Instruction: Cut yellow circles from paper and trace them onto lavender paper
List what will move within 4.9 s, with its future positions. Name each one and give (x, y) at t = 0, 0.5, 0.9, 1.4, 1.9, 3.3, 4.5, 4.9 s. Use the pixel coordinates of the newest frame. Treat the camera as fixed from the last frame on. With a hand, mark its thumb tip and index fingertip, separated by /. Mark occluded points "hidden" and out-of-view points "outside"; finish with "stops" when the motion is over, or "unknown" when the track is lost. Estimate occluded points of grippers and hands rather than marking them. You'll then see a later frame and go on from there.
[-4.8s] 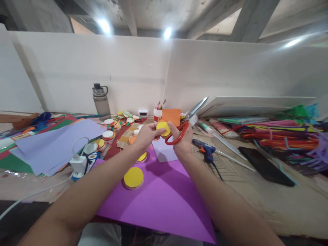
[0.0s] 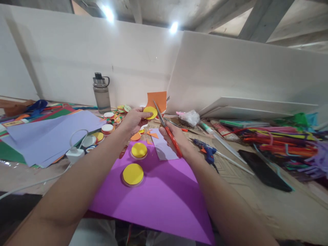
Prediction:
red-handled scissors: (168, 131) (167, 131) (166, 131) (167, 131) (166, 133) hidden (185, 120) (182, 119)
yellow paper circle: (150, 113) (149, 113) (147, 114) (146, 114) (143, 116) (144, 122) (165, 122) (155, 116)
orange paper sheet: (157, 101) (158, 103) (157, 104) (156, 106) (154, 109) hidden hidden (155, 127)
left hand: (155, 114)/(151, 112) (153, 115)/(150, 112) (151, 117)/(148, 112) (149, 117)/(147, 114) (146, 119)/(145, 116) (146, 125)/(146, 122) (166, 122)/(167, 121) (156, 113)/(158, 113)
right hand: (158, 130)/(160, 131) (158, 130)/(162, 133) (159, 131)/(164, 136) (158, 132)/(164, 137) (157, 134)/(163, 139) unknown

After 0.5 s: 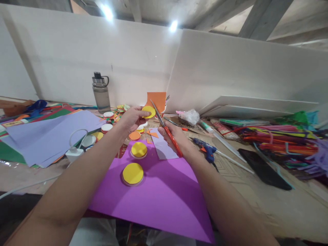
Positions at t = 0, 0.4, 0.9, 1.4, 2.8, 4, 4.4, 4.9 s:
red-handled scissors: (167, 130) (166, 131) (166, 130) (165, 132) hidden (184, 119) (181, 118) (165, 129)
yellow paper circle: (148, 112) (146, 113) (145, 113) (142, 115) (144, 121) (164, 121) (155, 115) (150, 113)
orange paper sheet: (157, 102) (156, 103) (155, 105) (153, 108) hidden hidden (154, 127) (154, 127)
left hand: (152, 115)/(149, 111) (150, 116)/(148, 111) (148, 117)/(146, 113) (145, 119)/(144, 115) (145, 125)/(146, 121) (165, 122)/(166, 120) (155, 112)/(158, 113) (151, 111)/(152, 111)

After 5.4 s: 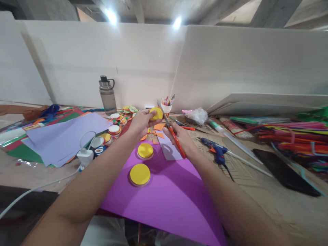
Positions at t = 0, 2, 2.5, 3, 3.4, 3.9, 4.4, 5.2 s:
red-handled scissors: (171, 130) hidden (172, 131) (172, 131) (173, 132) (171, 133) (175, 143) (176, 147)
yellow paper circle: (156, 114) (154, 117) (154, 117) (153, 118) (152, 119) (151, 121) (149, 120) (145, 122)
orange paper circle: hidden hidden hidden hidden hidden hidden (154, 119) (166, 125)
left hand: (158, 111)/(159, 112) (157, 113)/(158, 113) (157, 115)/(159, 113) (157, 116)/(158, 115) (156, 117)/(158, 116) (156, 119)/(156, 119) (152, 117)/(150, 116) (147, 121)/(146, 116)

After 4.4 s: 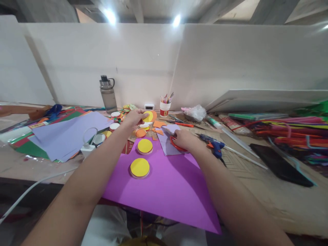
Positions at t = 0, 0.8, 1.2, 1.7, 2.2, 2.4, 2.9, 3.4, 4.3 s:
yellow paper circle: (148, 117) (145, 119) hidden hidden hidden (144, 124) (157, 120) hidden hidden
orange paper circle: (153, 116) (164, 122) (163, 123) (162, 124) (163, 123) (163, 123) stops
left hand: (151, 114)/(149, 114) (146, 118)/(145, 113) (136, 111)/(138, 118) (146, 124)/(141, 122) (142, 127)/(139, 125) (140, 122)/(139, 122) (157, 116)/(158, 116) (163, 116)/(163, 117) (167, 124)/(166, 123)
right hand: (172, 138)/(175, 138) (166, 126)/(166, 125) (165, 128)/(163, 124) (165, 128)/(162, 125) (165, 127)/(163, 125) (165, 127)/(165, 124) (166, 124)/(167, 124) (168, 122)/(172, 122) (168, 120)/(167, 121)

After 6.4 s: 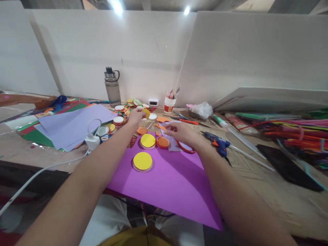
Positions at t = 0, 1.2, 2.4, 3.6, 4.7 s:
yellow paper circle: (146, 113) (143, 111) (139, 110) (141, 109) (142, 110)
orange paper scrap: (161, 127) hidden (177, 216) hidden hidden
left hand: (147, 114)/(144, 111) (143, 109)/(141, 108) (139, 108)/(138, 106) (140, 106)/(139, 105) (142, 107)/(141, 106)
right hand: (164, 133)/(164, 129) (156, 125)/(157, 121) (159, 123)/(157, 123) (159, 127)/(159, 129) (172, 123)/(171, 126)

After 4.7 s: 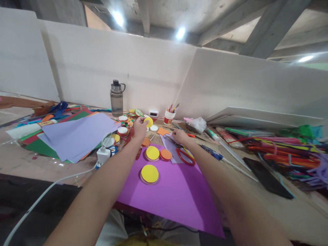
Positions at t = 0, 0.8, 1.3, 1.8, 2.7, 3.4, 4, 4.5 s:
yellow paper circle: (148, 122) (149, 124) (151, 124) (153, 125) (173, 129) (175, 128) (175, 129) (171, 131)
orange paper sheet: (163, 131) (163, 131) (161, 131) (165, 132) (177, 134) (184, 137) (182, 139) (178, 141)
left hand: (149, 120)/(147, 119) (150, 121)/(149, 121) (151, 123)/(150, 122) (154, 123)/(153, 122) (172, 123)/(172, 128) (176, 127)/(173, 129) (175, 126)/(172, 131) (172, 130)/(167, 133)
right hand: (173, 136)/(172, 138) (171, 133)/(169, 134) (162, 130)/(164, 128) unknown

